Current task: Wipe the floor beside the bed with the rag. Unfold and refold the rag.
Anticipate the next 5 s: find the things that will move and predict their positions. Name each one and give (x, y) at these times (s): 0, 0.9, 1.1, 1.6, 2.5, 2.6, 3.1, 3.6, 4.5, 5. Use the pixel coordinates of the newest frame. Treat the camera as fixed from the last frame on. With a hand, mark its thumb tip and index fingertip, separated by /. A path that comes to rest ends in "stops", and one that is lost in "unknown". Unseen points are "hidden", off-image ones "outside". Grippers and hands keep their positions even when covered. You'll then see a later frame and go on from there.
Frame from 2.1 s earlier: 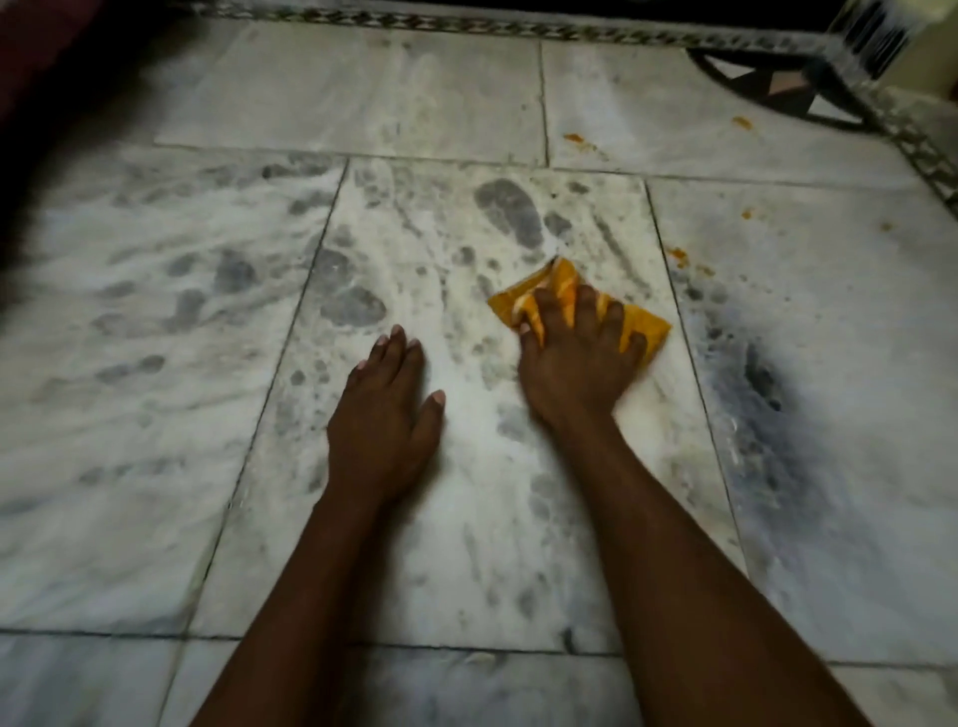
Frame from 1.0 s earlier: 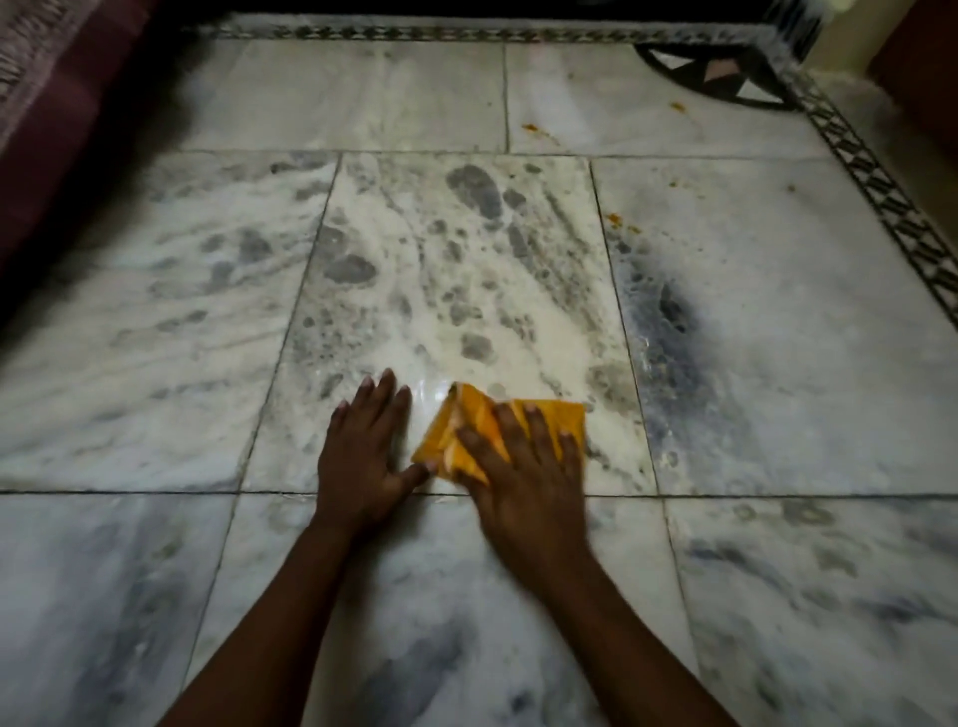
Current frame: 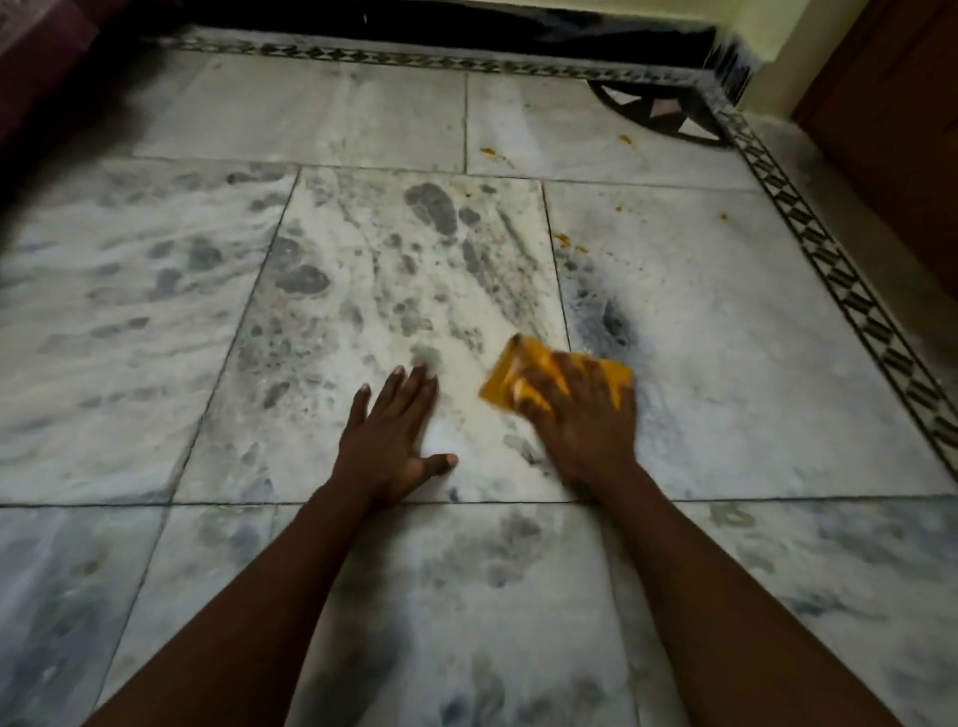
orange-yellow rag: (555, 378) (600, 331) (552, 310) (537, 302) (523, 285) (527, 265) (553, 176) (562, 231) (572, 230) (569, 195)
left hand: (456, 452)/(430, 369) (470, 390)/(450, 329) (474, 362)/(446, 310) (471, 364)/(447, 309) (473, 334)/(452, 305) (493, 294)/(477, 276) (521, 204)/(523, 201) (508, 223)/(521, 256) (541, 207)/(561, 136) (538, 220)/(538, 162)
right hand: (533, 404)/(535, 369) (574, 346)/(582, 319) (528, 333)/(527, 304) (505, 329)/(510, 296) (558, 239)/(544, 240) (566, 227)/(552, 225) (601, 131)/(572, 141) (605, 184)/(571, 192) (606, 225)/(598, 203) (585, 212)/(626, 130)

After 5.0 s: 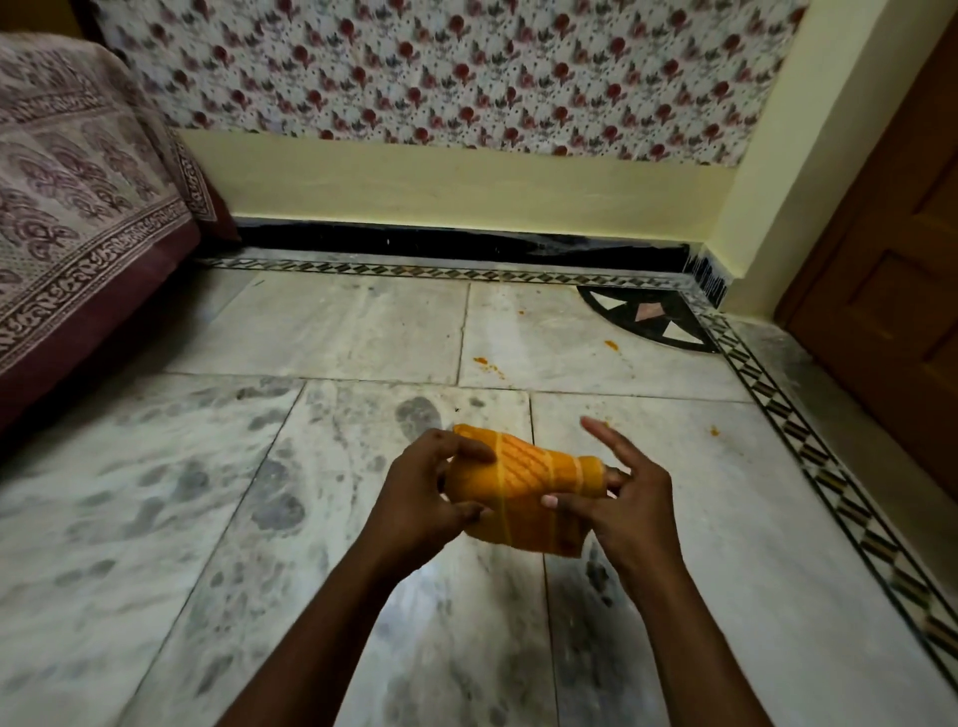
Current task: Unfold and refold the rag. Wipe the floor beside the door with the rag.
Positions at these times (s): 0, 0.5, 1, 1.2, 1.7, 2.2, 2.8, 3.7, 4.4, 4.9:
orange-yellow rag: (524, 487) (535, 502) (562, 520) (556, 493) (521, 488) (555, 458) (482, 417) (526, 396) (485, 384) (459, 360)
left hand: (492, 516)/(492, 456) (489, 469)/(489, 449) (524, 454)/(502, 431) (482, 475)/(472, 467) (412, 476)/(393, 447) (408, 467)/(397, 437) (408, 468)/(397, 437) (429, 393)/(427, 372) (424, 390)/(419, 368) (421, 394)/(411, 370)
right hand: (542, 503)/(580, 420) (547, 492)/(574, 465) (565, 529)/(585, 499) (552, 548)/(559, 508) (472, 504)/(486, 469) (512, 466)/(534, 435) (455, 428)/(468, 400) (491, 400)/(507, 377) (467, 407)/(465, 382) (442, 379)/(436, 358)

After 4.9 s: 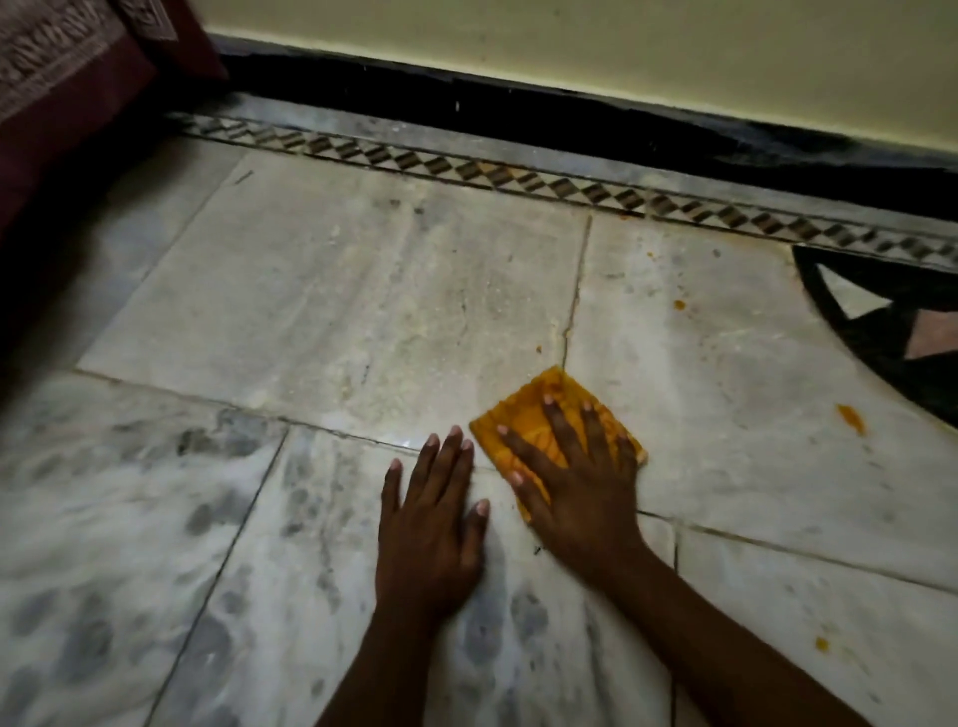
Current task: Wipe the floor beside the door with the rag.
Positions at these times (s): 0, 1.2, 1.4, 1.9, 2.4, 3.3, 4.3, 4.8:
orange-yellow rag: (555, 438) (622, 415) (532, 404) (598, 400) (605, 364) (645, 260) (642, 222) (665, 242)
left hand: (478, 501)/(466, 442) (481, 505)/(461, 440) (479, 506)/(456, 440) (487, 495)/(466, 433) (527, 385)/(499, 340) stops
right hand: (519, 473)/(513, 425) (579, 415)/(594, 377) (501, 437)/(500, 390) (542, 408)/(557, 365) (581, 394)/(566, 352) (592, 257)/(613, 232) (590, 218)/(617, 195) (618, 232)/(650, 212)

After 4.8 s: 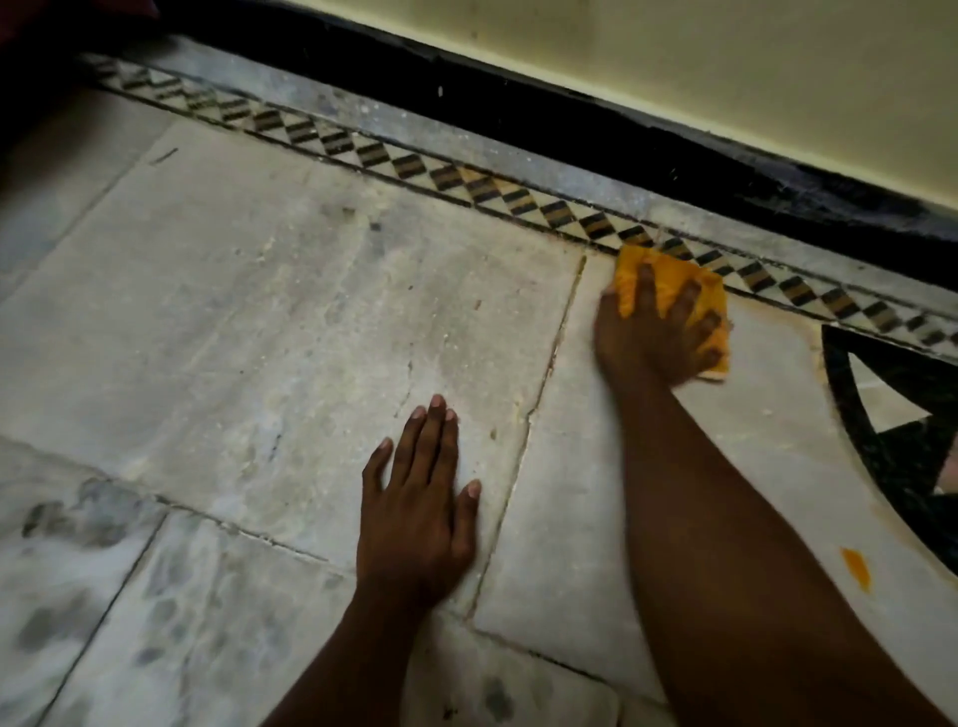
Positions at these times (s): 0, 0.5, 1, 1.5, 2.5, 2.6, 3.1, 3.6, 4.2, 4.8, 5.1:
orange-yellow rag: (671, 309) (665, 313) (728, 366) (728, 510) (752, 380) (759, 419) (699, 365) (710, 371) (821, 491) (915, 525) (900, 636)
left hand: (469, 483)/(448, 415) (467, 484)/(447, 418) (468, 484)/(446, 416) (472, 497)/(465, 433) (643, 489)/(632, 422) (642, 490)/(631, 421) (641, 488)/(630, 419) (642, 488)/(632, 419) (640, 486)/(628, 420) (642, 491)/(629, 425) (648, 526)/(642, 457)
right hand: (614, 289)/(659, 266) (605, 321)/(641, 282) (674, 374)/(709, 335) (671, 535)/(692, 474) (699, 388)/(711, 344) (715, 451)/(725, 397) (650, 388)/(658, 340) (672, 395)/(676, 352) (775, 512)/(793, 461) (830, 506)/(876, 475) (848, 655)/(870, 590)

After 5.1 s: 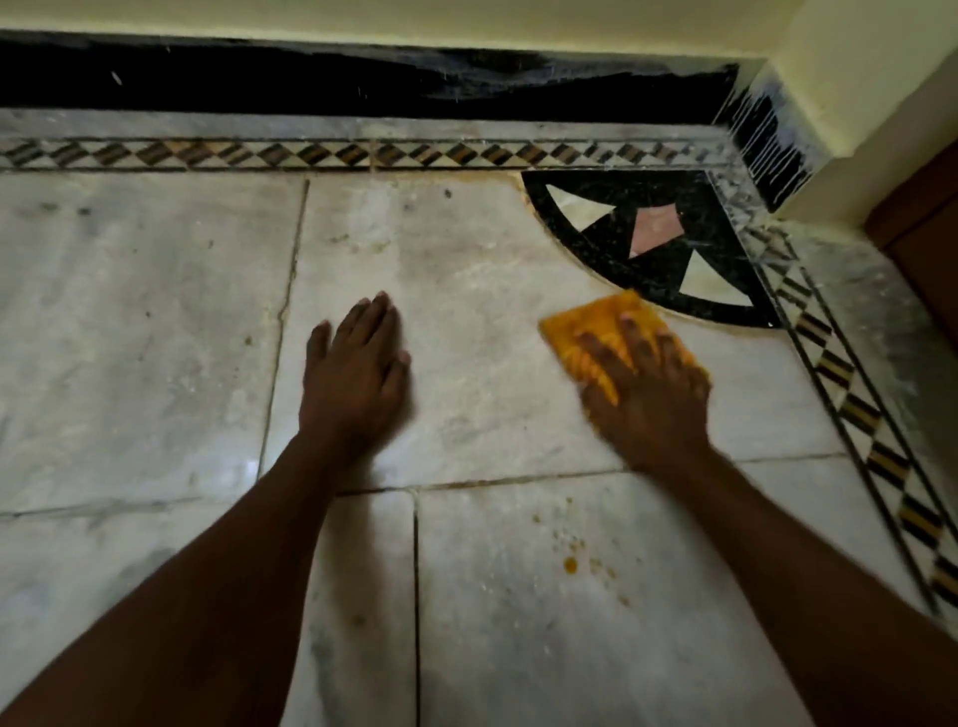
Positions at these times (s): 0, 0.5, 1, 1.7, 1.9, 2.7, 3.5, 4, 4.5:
orange-yellow rag: (618, 352) (646, 395) (649, 453) (662, 452) (662, 567) (796, 534) outside outside outside
left hand: (401, 352)/(389, 307) (424, 412)/(403, 352) (416, 443)/(399, 389) (420, 461)/(403, 406) (456, 539)/(447, 469) (485, 669)/(482, 581) (491, 683)/(484, 584) outside/(487, 710) outside
right hand: (591, 385)/(594, 333) (598, 419)/(611, 364) (585, 487)/(614, 422) (595, 481)/(620, 421) (619, 634)/(624, 554) (712, 546)/(770, 480) outside/(703, 704) outside outside

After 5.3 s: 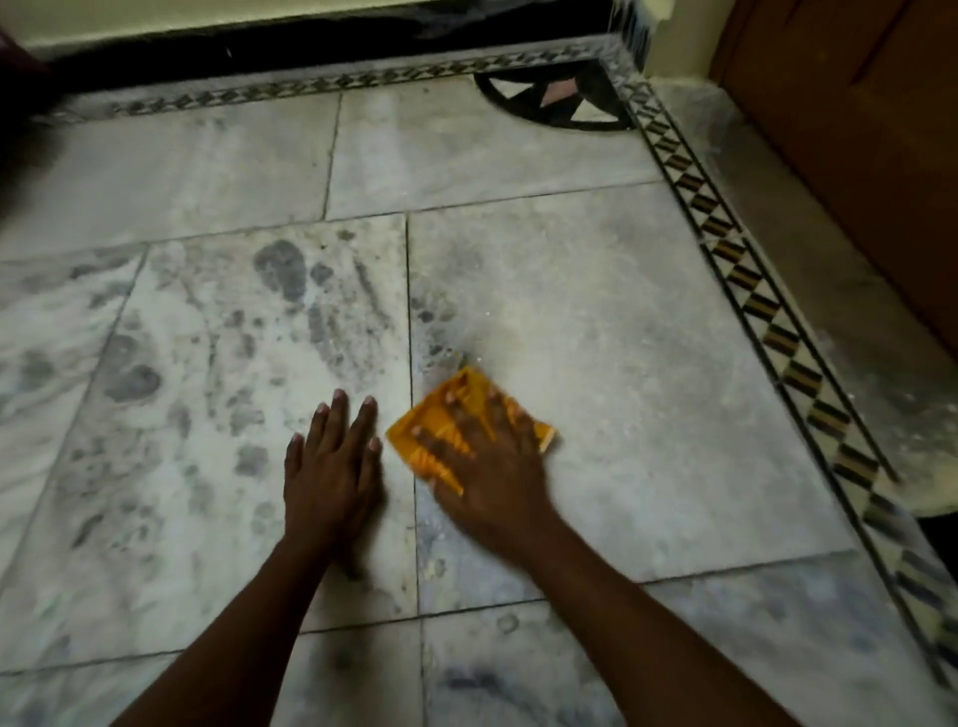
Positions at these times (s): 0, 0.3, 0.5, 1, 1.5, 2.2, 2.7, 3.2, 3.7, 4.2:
orange-yellow rag: (469, 430) (574, 404) (505, 435) (641, 416) (618, 372) (653, 296) (607, 244) (581, 215) (547, 185) (546, 165)
left hand: (370, 442)/(363, 398) (396, 457)/(367, 413) (408, 463)/(376, 421) (474, 383)/(460, 356) (496, 343)/(476, 310) (499, 350)/(479, 307) (502, 350)/(476, 303) (490, 245)/(468, 219) (491, 206)/(472, 183) (487, 208)/(472, 182)
right hand: (436, 473)/(424, 424) (534, 434)/(539, 389) (474, 476)/(464, 430) (607, 453)/(597, 399) (582, 411)/(577, 360) (615, 311)/(628, 277) (575, 263)/(578, 232) (554, 247)/(545, 216) (527, 212)/(520, 184) (529, 187)/(526, 165)

